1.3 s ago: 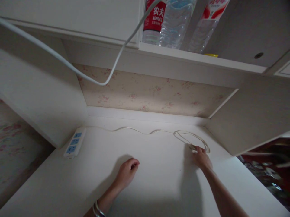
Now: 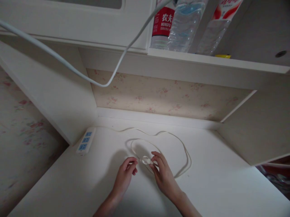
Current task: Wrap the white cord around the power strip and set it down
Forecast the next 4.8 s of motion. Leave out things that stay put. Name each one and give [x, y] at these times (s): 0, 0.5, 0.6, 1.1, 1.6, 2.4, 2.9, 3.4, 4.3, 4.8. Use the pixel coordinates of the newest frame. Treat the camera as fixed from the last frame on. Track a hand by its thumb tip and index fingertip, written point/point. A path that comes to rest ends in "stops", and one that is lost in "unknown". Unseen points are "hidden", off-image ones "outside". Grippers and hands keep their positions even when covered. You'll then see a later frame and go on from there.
white cord with plug: [159, 148] [156, 155] [155, 155] [160, 148] [156, 159] [169, 167] [163, 159] [162, 158] [156, 141] [158, 149]
left hand: [136, 162]/[137, 161] [148, 181]/[150, 171] [148, 181]/[148, 178] [134, 152]/[134, 160] [151, 186]/[153, 190] [158, 165]/[158, 165] [148, 156]/[149, 155] [142, 148]/[144, 140] [132, 137]/[131, 135] [136, 149]/[137, 139]
right hand: [153, 166]/[151, 162] [174, 154]/[169, 153] [178, 152]/[172, 149] [201, 150]/[197, 150] [188, 153]/[185, 151] [197, 159]/[193, 162] [190, 145]/[185, 148] [198, 162]/[196, 163] [183, 129]/[180, 129] [152, 134]/[152, 139]

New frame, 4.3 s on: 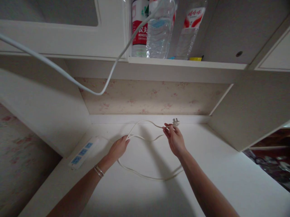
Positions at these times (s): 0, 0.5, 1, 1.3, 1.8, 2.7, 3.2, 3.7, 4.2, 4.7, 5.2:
white cord with plug: [150, 141] [152, 149] [149, 149] [153, 147] [152, 145] [151, 147] [163, 139] [161, 142] [155, 146] [143, 159] [145, 160]
left hand: [127, 140]/[126, 139] [131, 151]/[131, 142] [127, 152]/[128, 145] [125, 149]/[125, 146] [125, 152]/[126, 152] [124, 151]/[126, 150] [98, 149]/[98, 154] [94, 141]/[91, 151] [119, 133]/[123, 133] [143, 166]/[144, 167] [141, 177]/[147, 177]
right hand: [172, 126]/[170, 126] [147, 135]/[147, 140] [149, 142]/[148, 143] [134, 155]/[134, 143] [128, 153]/[126, 156] [168, 135]/[178, 139] unknown

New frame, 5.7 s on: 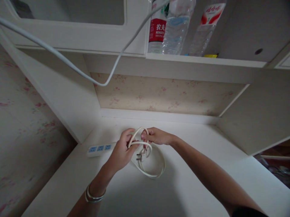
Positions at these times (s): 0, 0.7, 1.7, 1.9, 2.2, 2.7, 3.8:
white cord with plug: [147, 151] [144, 154] [160, 145] [155, 145] [155, 143] [151, 148] [147, 159]
left hand: [137, 141]/[136, 130] [130, 135]/[130, 143] [113, 136]/[109, 144] [115, 131]/[113, 140] [129, 126]/[132, 125] [148, 151]/[148, 147] [139, 139]/[139, 150]
right hand: [142, 137]/[144, 142] [155, 159]/[148, 153] unknown

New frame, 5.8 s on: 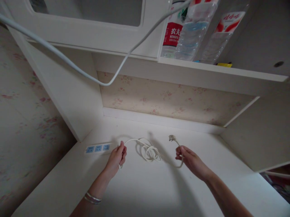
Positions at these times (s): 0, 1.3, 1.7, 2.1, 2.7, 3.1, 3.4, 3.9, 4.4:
white power strip with blue sockets: [99, 148] [101, 153] [113, 151] [112, 151] [112, 151] [109, 143] [96, 140] [103, 147] [115, 152]
white cord with plug: [149, 151] [163, 145] [163, 143] [157, 142] [150, 146] [150, 164] [157, 151] [161, 149] [152, 163]
left hand: [124, 142]/[127, 151] [135, 148]/[135, 154] [138, 147]/[141, 154] [137, 149]/[136, 144] [136, 148]/[136, 157] [130, 145]/[130, 151] [117, 140]/[117, 144] [130, 139]/[131, 141] [144, 155]/[146, 149]
right hand: [180, 147]/[177, 154] [170, 131]/[170, 137] [142, 138]/[143, 143] [142, 141]/[141, 143] [139, 152]/[135, 148] [155, 148]/[155, 154] [189, 157]/[187, 160] [171, 167]/[177, 172] [139, 139]/[141, 148]

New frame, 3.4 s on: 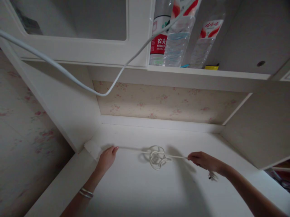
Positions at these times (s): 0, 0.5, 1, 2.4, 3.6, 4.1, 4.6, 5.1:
white power strip with blue sockets: [94, 150] [101, 157] [112, 162] [108, 160] [108, 160] [108, 160] [108, 160] [106, 150]
white cord with plug: [157, 157] [160, 154] [152, 170] [144, 177] [147, 179] [147, 179] [146, 172] [158, 163]
left hand: [116, 148]/[116, 153] [129, 146]/[130, 149] [143, 162]/[145, 155] [136, 149]/[138, 151] [140, 160]/[141, 163] [144, 164]/[141, 161] [137, 157]/[135, 162] [132, 151]/[130, 157]
right hand: [190, 160]/[188, 163] [172, 173]/[178, 178] [137, 146]/[140, 155] [138, 155]/[138, 151] [142, 165]/[138, 163] [145, 161]/[140, 160] [159, 155]/[161, 161] [177, 165]/[173, 167]

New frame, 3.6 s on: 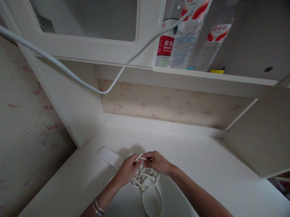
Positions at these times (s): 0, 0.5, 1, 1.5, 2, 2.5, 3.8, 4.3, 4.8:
white power strip with blue sockets: [111, 157] [111, 157] [111, 157] [109, 146] [123, 154] stops
white cord with plug: [146, 178] [146, 178] [146, 171] [158, 163] [146, 168] [147, 165] [149, 161] [150, 167] [149, 162]
left hand: [141, 159]/[141, 162] [145, 163]/[141, 160] [138, 156]/[135, 160] [133, 150]/[131, 155] [137, 149]/[138, 149] [146, 160]/[148, 153] [144, 156]/[149, 150] [145, 161]/[149, 153] [146, 157]/[149, 158]
right hand: [143, 164]/[139, 162] [146, 160]/[140, 159] [160, 155]/[161, 162] [177, 166]/[173, 168] [151, 162]/[156, 171] [142, 149]/[142, 158] [148, 159]/[145, 153] [148, 156]/[147, 159] [150, 159]/[148, 153]

